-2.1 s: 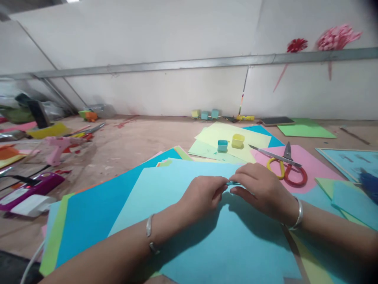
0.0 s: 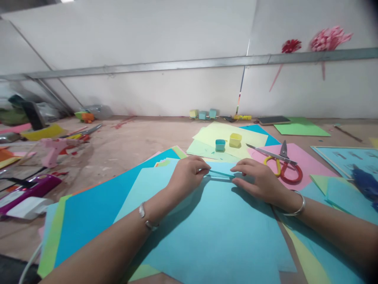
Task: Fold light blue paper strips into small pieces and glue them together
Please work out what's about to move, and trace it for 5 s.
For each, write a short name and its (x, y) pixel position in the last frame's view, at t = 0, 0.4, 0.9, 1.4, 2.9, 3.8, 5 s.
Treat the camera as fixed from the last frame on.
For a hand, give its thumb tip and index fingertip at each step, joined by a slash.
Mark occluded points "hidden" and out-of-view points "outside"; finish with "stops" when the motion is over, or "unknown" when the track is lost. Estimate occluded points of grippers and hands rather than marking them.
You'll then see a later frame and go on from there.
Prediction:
light blue paper strip: (220, 177) (208, 172) stops
left hand: (205, 170)/(211, 171) (218, 169)/(214, 158) (230, 181)/(225, 186) (228, 190)/(227, 189) (228, 186)/(226, 188) (227, 193)/(228, 192) (230, 192)/(228, 190)
right hand: (234, 179)/(230, 173) (240, 178)/(235, 182) (236, 191)/(228, 191) (231, 188)/(231, 194) (234, 184)/(233, 188) (233, 184)/(226, 184) (234, 184)/(228, 191)

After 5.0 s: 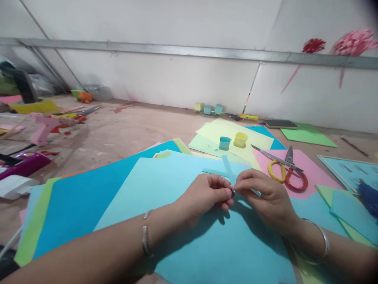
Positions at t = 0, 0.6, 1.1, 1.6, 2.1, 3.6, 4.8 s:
light blue paper strip: (229, 172) (240, 175) (248, 205) (246, 195) (238, 186) (236, 184) (236, 208)
left hand: (234, 194)/(232, 192) (232, 191)/(234, 191) (233, 188)/(233, 192) (228, 194)/(235, 197) (230, 199)/(234, 200) (232, 199)/(232, 193) (232, 195)/(233, 192)
right hand: (240, 186)/(233, 193) (240, 188)/(242, 186) (241, 188)/(234, 193) (238, 194)/(237, 193) (237, 194)/(237, 197) (237, 195)/(240, 198) (238, 191)/(238, 192)

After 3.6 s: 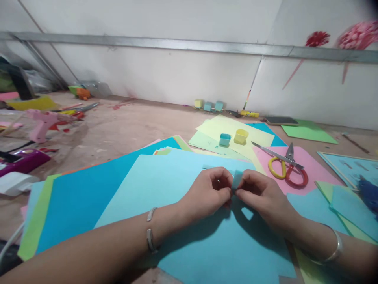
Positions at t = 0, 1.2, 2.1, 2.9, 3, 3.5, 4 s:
light blue paper strip: (237, 180) (236, 204) (235, 205) (233, 216) (236, 212) (243, 186) (245, 176)
left hand: (232, 195)/(233, 189) (233, 191)/(234, 188) (238, 196)/(234, 189) (234, 198)/(238, 200) (236, 197)/(237, 197) (239, 175)/(236, 173) (238, 168)/(235, 166)
right hand: (237, 192)/(241, 194) (238, 187)/(238, 188) (238, 187)/(237, 190) (240, 196)/(239, 194) (241, 194)/(241, 192) (247, 176)/(236, 176) (246, 168)/(239, 170)

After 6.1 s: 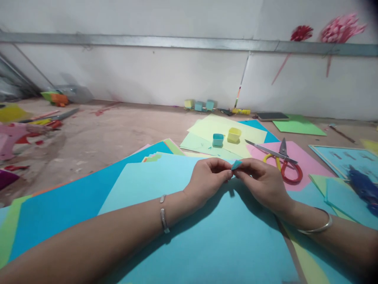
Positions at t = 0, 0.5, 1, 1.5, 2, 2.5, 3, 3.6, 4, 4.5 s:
light blue paper strip: (236, 166) (236, 171) (235, 181) (235, 179) (236, 176) (235, 181) (234, 171) (235, 166) (235, 168) (233, 171)
right hand: (236, 171)/(233, 169) (234, 173)/(236, 175) (239, 175)/(236, 177) (241, 174)/(236, 177) (240, 176)/(242, 178) (240, 175)/(234, 177) (238, 173)/(236, 176) (235, 170)/(236, 169) (235, 173)/(238, 173) (234, 178)/(239, 179)

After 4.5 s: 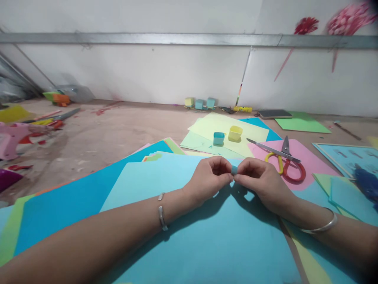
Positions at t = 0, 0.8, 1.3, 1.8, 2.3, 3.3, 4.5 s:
light blue paper strip: (234, 170) (235, 176) (234, 178) (234, 177) (235, 178) (232, 170) (233, 171)
left hand: (234, 179)/(232, 174) (232, 180)/(233, 176) (231, 180)/(231, 176) (231, 177)/(234, 172) (236, 179)/(235, 178) (236, 167)/(233, 170) (234, 178)/(232, 172)
right hand: (234, 177)/(240, 178) (237, 180)/(238, 178) (239, 178)/(236, 178) (239, 173)/(238, 175) (239, 178)/(237, 166) (238, 171)/(236, 175) (235, 173)/(237, 177)

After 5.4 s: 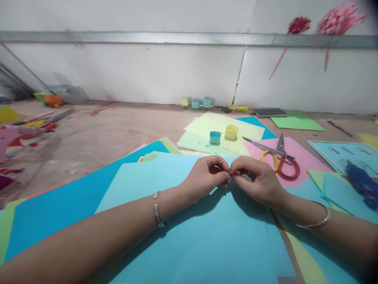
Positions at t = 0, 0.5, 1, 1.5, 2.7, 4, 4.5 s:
light blue paper strip: (230, 174) (230, 171) (235, 176) (240, 150) (230, 159) stops
light blue paper strip: hidden hidden hidden (223, 170) (229, 167) (220, 156) (223, 153)
left hand: (233, 177)/(228, 172) (228, 176)/(229, 171) (240, 179)/(233, 175) (218, 153)/(217, 151) (232, 170)/(231, 168) (233, 158)/(227, 173) (236, 169)/(230, 170)
right hand: (236, 174)/(235, 180) (236, 171)/(234, 178) (237, 176)/(243, 184) (239, 152)/(244, 158) (234, 166)/(235, 169) (242, 175)/(235, 177) (238, 172)/(232, 176)

